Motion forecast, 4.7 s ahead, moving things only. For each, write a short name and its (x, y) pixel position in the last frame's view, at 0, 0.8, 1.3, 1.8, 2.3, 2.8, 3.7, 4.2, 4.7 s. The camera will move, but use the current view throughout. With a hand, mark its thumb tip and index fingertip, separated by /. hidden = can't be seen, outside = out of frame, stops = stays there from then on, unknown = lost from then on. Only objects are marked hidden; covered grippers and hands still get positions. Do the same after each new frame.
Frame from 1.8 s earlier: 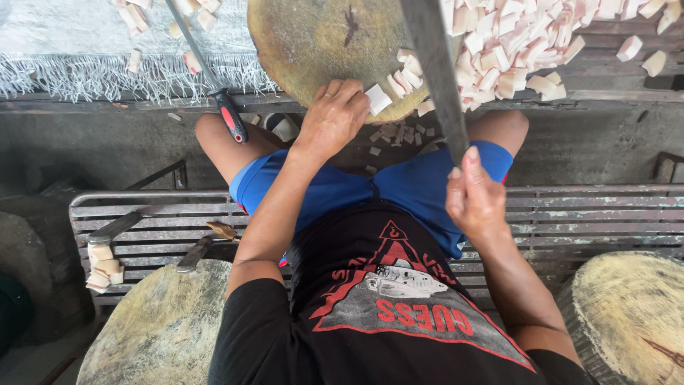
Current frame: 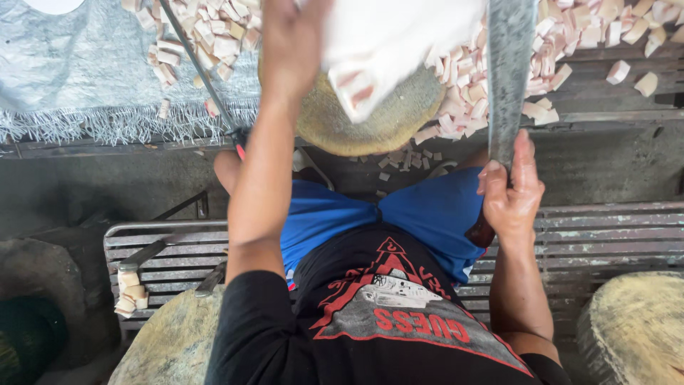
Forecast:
long machete knife: (507, 91) (407, 121) (534, 132) (415, 131) (408, 124) (392, 119) (415, 130) (390, 143) (384, 133)
slab of pork fat: (390, 43) (343, 123) (346, 127) (336, 139) (333, 155) (321, 169) (324, 136) (315, 151) (321, 161)
left hand: (330, 12)/outside (343, 149)/(323, 138) (355, 155)/(324, 126) (339, 172)/(317, 138) (346, 191)/(323, 162) (336, 191)/(319, 156) (347, 164)/(316, 131) (341, 175)/(321, 142) (356, 189)/(331, 155)
right hand: (497, 167)/(520, 132) (443, 205)/(445, 176) (497, 207)/(529, 191) (455, 212)/(454, 181) (449, 205)/(454, 175) (428, 192)/(427, 159) (456, 218)/(458, 193) (438, 215)/(433, 185) (427, 208)/(427, 180)

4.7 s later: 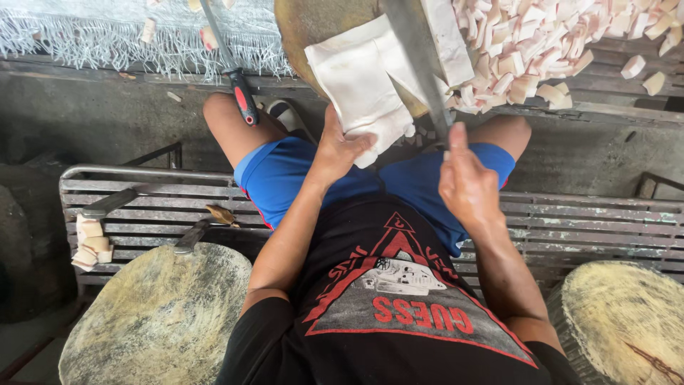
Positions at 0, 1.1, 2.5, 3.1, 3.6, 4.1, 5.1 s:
long machete knife: (422, 70) (519, 68) (513, 68) (507, 73) (528, 79) (488, 78) (429, 60)
slab of pork fat: (361, 86) (373, 33) (373, 33) (394, 53) (448, 30) (449, 39) (390, 78)
long strip of pork fat: (450, 43) (460, 23) hidden outside stops
left hand: (376, 135)/(351, 95) (407, 56)/(455, 28) unknown
right hand: (453, 159)/(464, 126) (500, 140)/(530, 104) (488, 154)/(517, 120) (483, 158)/(513, 123) (498, 159)/(530, 126) (485, 154)/(508, 118) (462, 160)/(468, 125)

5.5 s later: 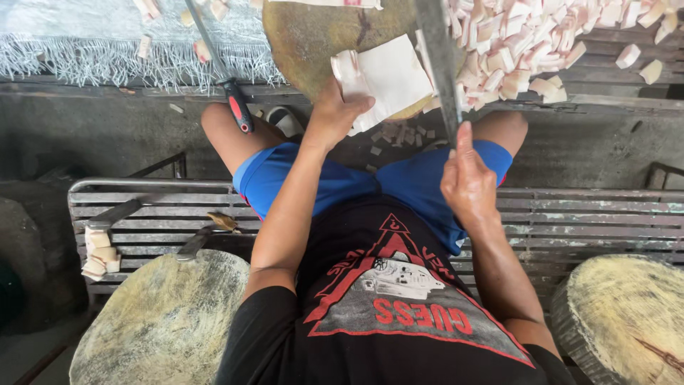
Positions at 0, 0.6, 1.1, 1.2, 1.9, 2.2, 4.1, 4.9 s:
long machete knife: (441, 64) (433, 81) (579, 79) (494, 69) (398, 57) (394, 55) (499, 75) (526, 76)
slab of pork fat: (383, 80) (383, 78) (380, 78) (379, 79) (406, 84) (378, 93) hidden hidden
bunch of pork fat strips: hidden (437, 55) (437, 55) (437, 55) (436, 53) (426, 58) (422, 65) (450, 70)
left hand: (368, 97)/(357, 75) (359, 100)/(350, 88) (371, 95)/(350, 87) (368, 97)/(348, 87) (403, 97)/(398, 74) (374, 84)/(353, 64) (360, 40)/outside (418, 67)/(457, 42)
right hand: (454, 155)/(465, 122) (457, 160)/(473, 129) (498, 161)/(538, 138) (462, 161)/(484, 135) (437, 147)/(437, 114) (430, 135)/(431, 98) (480, 149)/(510, 113) (493, 160)/(527, 130)

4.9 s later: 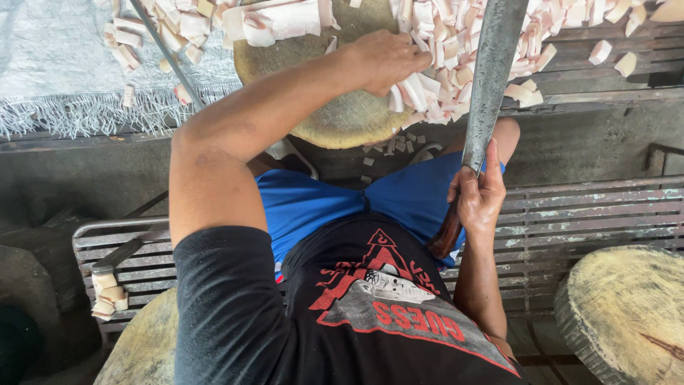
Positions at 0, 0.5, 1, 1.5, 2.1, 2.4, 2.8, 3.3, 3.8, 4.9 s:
long machete knife: (489, 86) (459, 82) (456, 94) (421, 98) (428, 101) (394, 99) (387, 102) (383, 109) (394, 119) (501, 102)
bunch of pork fat strips: (415, 86) (300, 30) hidden hidden hidden hidden hidden hidden hidden hidden
strip of pork fat: hidden hidden (327, 54) (377, 120) (375, 122) (373, 117) (374, 117) (370, 120) hidden hidden
strip of pork fat: hidden hidden hidden hidden hidden hidden hidden hidden (309, 39) (380, 111)
left hand: (384, 85)/(419, 58) (299, 59)/(286, 16) (330, 57)/(335, 39) (363, 140)/(361, 112) (361, 139)/(357, 110) (363, 131)/(361, 102) (367, 128)/(364, 101) (328, 100)/(314, 61) (295, 60)/(290, 24) (344, 129)/(356, 113)
right hand: (468, 170)/(497, 138) (450, 166)/(475, 129) (448, 171)/(473, 134) (447, 175)/(456, 142) (449, 185)/(458, 155) (432, 185)/(434, 153) (429, 193)/(433, 160) (427, 193)/(428, 161) (434, 196)/(435, 166) (468, 175)/(492, 155)

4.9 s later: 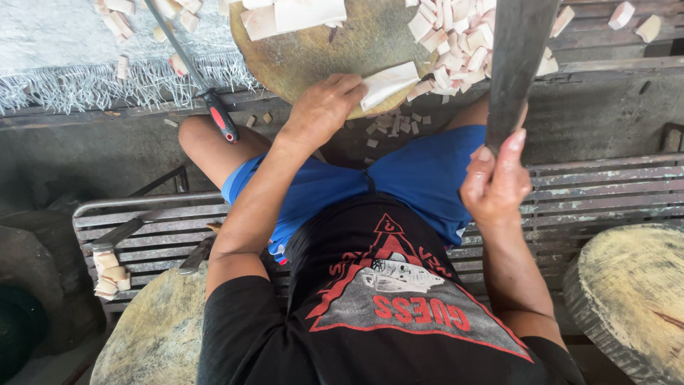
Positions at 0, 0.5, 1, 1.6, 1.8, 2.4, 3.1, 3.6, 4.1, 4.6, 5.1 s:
long machete knife: (515, 70) (467, 68) (425, 71) (383, 78) (415, 80) (415, 55) (414, 73) (429, 61) (404, 75) (409, 74) (423, 76)
strip of pork fat: (387, 84) (384, 88) (381, 89) (373, 98) (374, 97) hidden hidden hidden hidden hidden hidden
strip of pork fat: (310, 13) (310, 13) (310, 13) (310, 13) (310, 13) (357, 59) (331, 110) (373, 85) (368, 88) stops
left hand: (349, 104)/(362, 88) (352, 104)/(364, 87) (355, 102)/(366, 87) (352, 100)/(359, 93) (322, 70)/(331, 48) (347, 80)/(345, 55) (333, 104)/(331, 90) (357, 92)/(359, 77) (350, 86)/(351, 79) (353, 87)/(354, 80) (356, 87)/(351, 80)
right hand: (478, 151)/(504, 126) (460, 157)/(475, 126) (446, 160)/(456, 130) (432, 172)/(431, 137) (444, 175)/(449, 143) (452, 137)/(451, 101) (453, 155)/(453, 122) (459, 139)/(461, 103) (448, 161)/(450, 125) (445, 159)/(447, 125) (447, 165)/(453, 134)

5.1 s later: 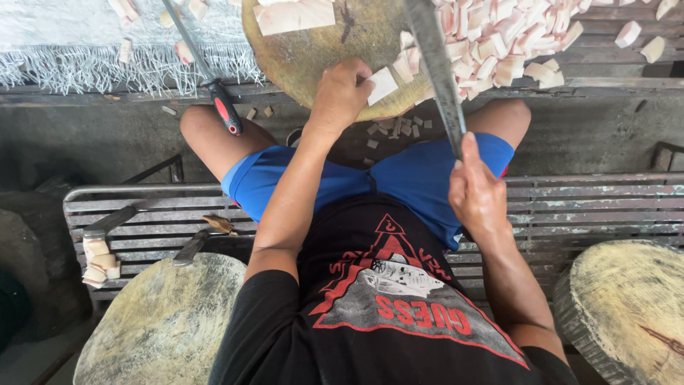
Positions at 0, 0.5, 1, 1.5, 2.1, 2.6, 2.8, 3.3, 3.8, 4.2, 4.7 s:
long machete knife: (440, 75) (425, 79) (421, 53) (452, 64) (411, 68) (405, 70) (473, 68) (443, 69) (381, 81) (393, 98) (408, 45)
strip of pork fat: (295, 16) (295, 16) (310, 32) (392, 79) (385, 86) (374, 98) (377, 95) (381, 92) (377, 95) (378, 98) hidden
left hand: (370, 82)/(365, 75) (283, 36)/outside (310, 52)/(297, 23) (382, 91)/(382, 61) (369, 113)/(366, 83) (350, 117)/(360, 96) (352, 112)/(364, 93) (357, 107)/(369, 91) (363, 101)/(362, 96) (291, 16)/outside (306, 15)/outside
right hand: (457, 166)/(468, 136) (453, 172)/(458, 141) (462, 142)/(462, 108) (467, 147)/(478, 111) (450, 163)/(454, 126) (448, 164)/(452, 128) (469, 158)/(489, 131) (448, 165)/(455, 135) (434, 172)/(433, 140) (449, 186)/(448, 155) (456, 134)/(454, 99)

